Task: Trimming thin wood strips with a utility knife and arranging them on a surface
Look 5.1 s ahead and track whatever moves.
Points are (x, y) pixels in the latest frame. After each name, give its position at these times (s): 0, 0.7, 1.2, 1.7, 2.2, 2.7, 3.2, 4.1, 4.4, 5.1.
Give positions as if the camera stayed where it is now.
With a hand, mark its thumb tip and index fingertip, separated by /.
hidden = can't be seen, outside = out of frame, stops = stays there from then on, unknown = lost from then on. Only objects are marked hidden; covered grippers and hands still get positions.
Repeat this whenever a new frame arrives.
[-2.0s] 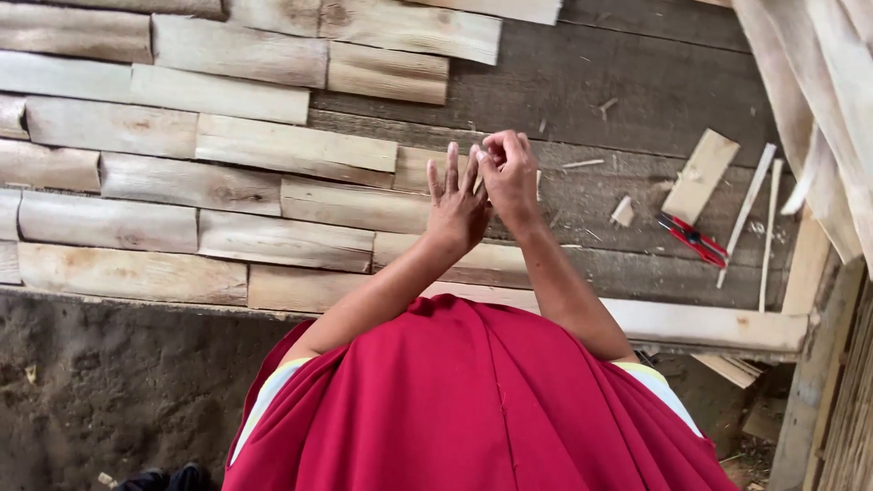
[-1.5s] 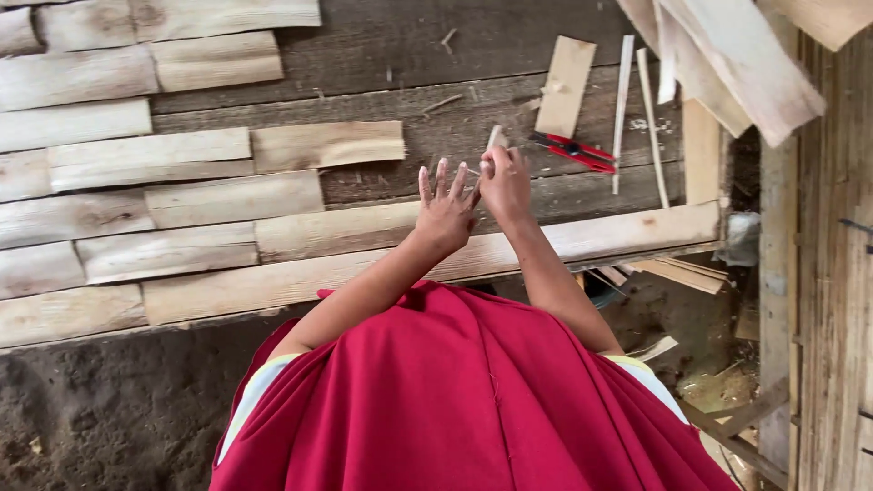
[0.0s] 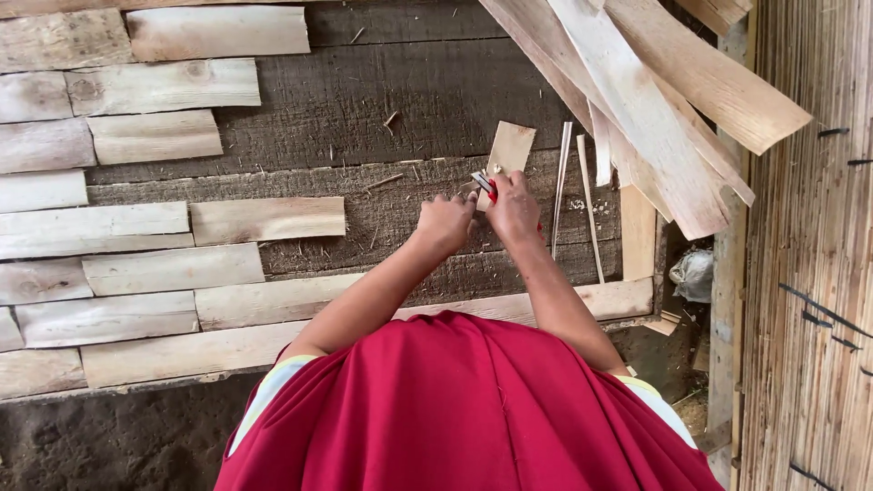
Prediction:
red utility knife: (490, 190) (529, 73) outside outside (522, 162) (511, 189) (552, 166) (489, 208) (497, 172) (484, 199)
long brown wood strip: hidden hidden outside outside (381, 81) (409, 141) (475, 130) (541, 157) (554, 138) (550, 180)
small pale rectangular veneer piece: (507, 157) (507, 157) (507, 157) (507, 157) (507, 157) (507, 157) (507, 157) (507, 157) (507, 157) (468, 204)
left hand: (472, 224)/(471, 200) (496, 125)/(491, 73) outside outside (402, 98)/(330, 70) (406, 157)/(390, 143) (476, 96)/(472, 55) (444, 161)/(471, 119) (446, 144)/(483, 97) (454, 166)/(491, 131)
right hand: (494, 199)/(493, 188) (532, 85)/(532, 57) outside outside (505, 178)/(504, 169) (496, 207)/(493, 190) (533, 143)/(544, 118) (475, 207)/(487, 195) (479, 182)/(520, 167) (476, 206)/(484, 204)

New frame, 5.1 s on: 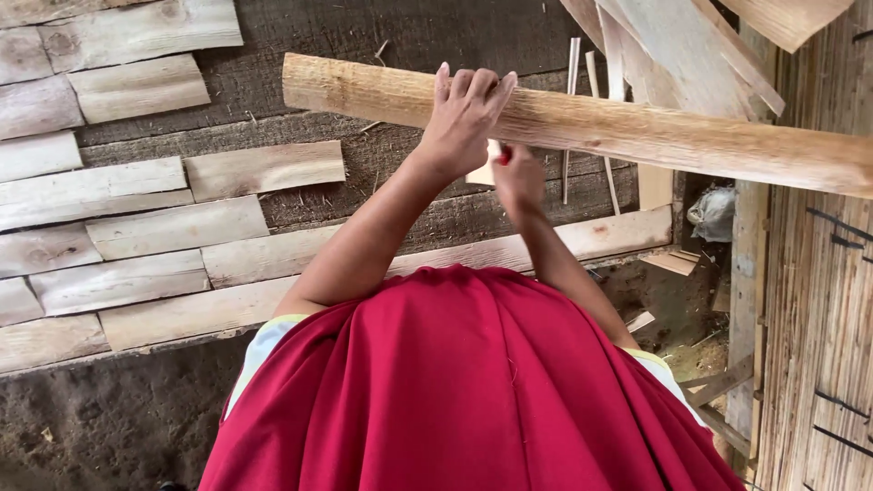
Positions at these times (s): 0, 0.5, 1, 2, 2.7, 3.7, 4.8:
red utility knife: (503, 154) (576, 232) (546, 209) (528, 210) (523, 201) (517, 203) (521, 189)
long brown wood strip: (580, 124) (599, 152) (564, 172) stops
small pale rectangular veneer piece: (484, 164) (542, 222) (556, 178) (522, 172) (520, 168) (506, 158) (501, 157)
left hand: (465, 121)/(505, 74) (485, 159)/(506, 108) (480, 177)/(500, 113) (489, 192)/(507, 162) (485, 189)/(507, 159) (478, 193)/(498, 164) (479, 194)/(499, 163)
right hand: (497, 161)/(507, 157) (551, 234)/(552, 228) (531, 195)/(543, 174) (508, 205)/(526, 196) (514, 192)/(524, 184) (510, 187)/(524, 172) (508, 163)/(520, 167)

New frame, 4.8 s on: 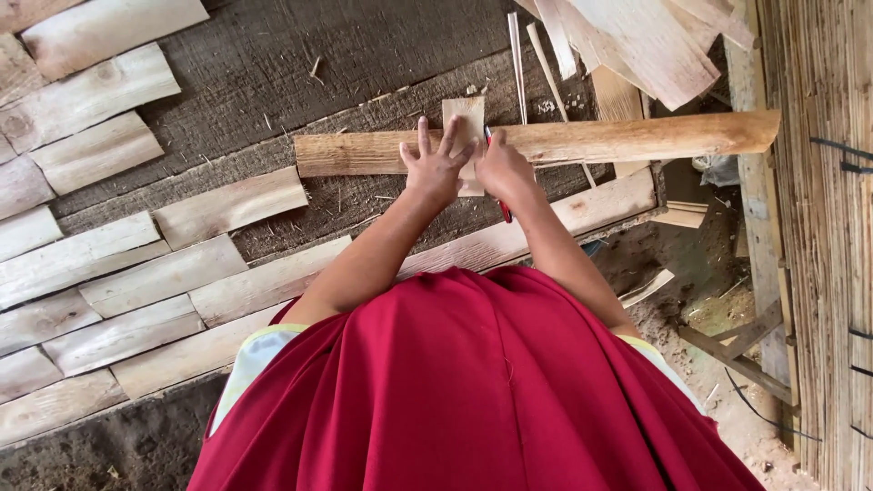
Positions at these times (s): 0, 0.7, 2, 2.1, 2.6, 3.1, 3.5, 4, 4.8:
red utility knife: (495, 168) (496, 162) (497, 193) (496, 189) (503, 186) (505, 160) (519, 128) (520, 135) (525, 129)
small pale rectangular veneer piece: (465, 140) (465, 142) (464, 145) (465, 147) (470, 140) (461, 113) (457, 55) stops
left hand: (459, 180)/(473, 145) (458, 181)/(472, 145) (445, 177)/(466, 138) (425, 156)/(453, 119) (400, 159)/(420, 133) (402, 154)/(420, 128) (408, 153)/(423, 143) (418, 137)/(439, 109) (429, 160)/(453, 114)
right hand: (474, 144)/(492, 146) (489, 167)/(499, 152) (483, 195)/(490, 188) (492, 194)/(496, 182) (482, 183)/(500, 177) (486, 160)/(498, 147) (504, 141)/(515, 121) (490, 136)/(505, 121) (517, 147)/(527, 122)

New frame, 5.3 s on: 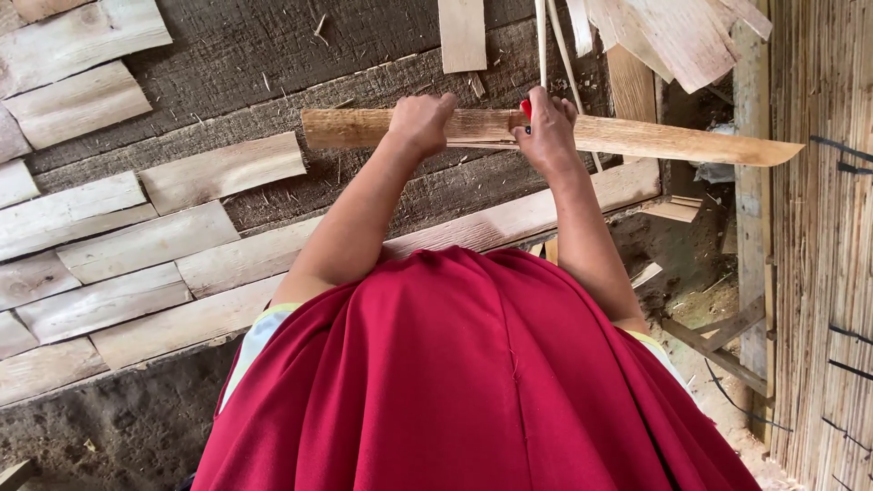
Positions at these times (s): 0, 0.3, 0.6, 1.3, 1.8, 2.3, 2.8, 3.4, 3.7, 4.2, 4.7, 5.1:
red utility knife: (527, 109) (529, 106) (534, 105) (457, 141) (452, 92) (440, 57) (446, 66) (428, 76) (438, 102) (439, 117) (448, 146) (463, 180)
long brown wood strip: (548, 131) (499, 122) (397, 131) (409, 104) (409, 91) stops
curved brown wood strip with slanted end: hidden (668, 161) (646, 152) (631, 136) stops
left hand: (427, 118)/(438, 120) (441, 125)/(446, 122) (417, 131)/(429, 121) (407, 77)/(399, 74) (421, 128)/(409, 76) (425, 135)/(401, 71) (428, 131)/(411, 72) (424, 131)/(410, 72) (426, 131)/(413, 73) (430, 132)/(414, 65) stops
right hand: (518, 133)/(530, 102) (521, 123)/(528, 95) (525, 112)/(530, 89) (423, 150)/(464, 101) (438, 105)/(448, 89) (435, 77)/(440, 55) (428, 62)/(439, 54) (421, 74)/(432, 65) (431, 100)/(442, 84) (433, 122)/(445, 112) (456, 158)/(459, 152) (467, 188)/(474, 191)

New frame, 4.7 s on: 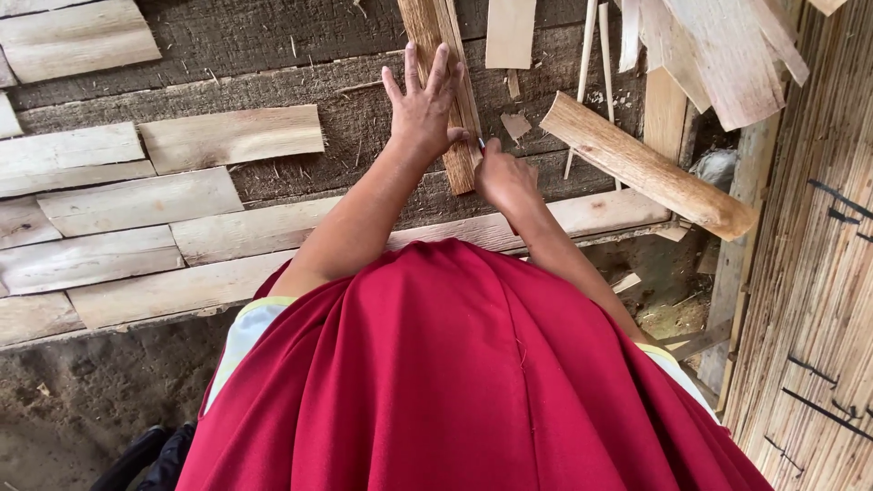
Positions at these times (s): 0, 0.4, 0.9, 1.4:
red utility knife: (484, 150) (492, 186) (493, 152) (508, 163)
left hand: (468, 132)/(459, 62) (469, 132)/(460, 63) (455, 114)/(450, 61) (463, 142)/(444, 125)
right hand: (493, 164)/(492, 157) (497, 196)/(501, 198) (467, 162)/(498, 146) (481, 165)/(492, 152)

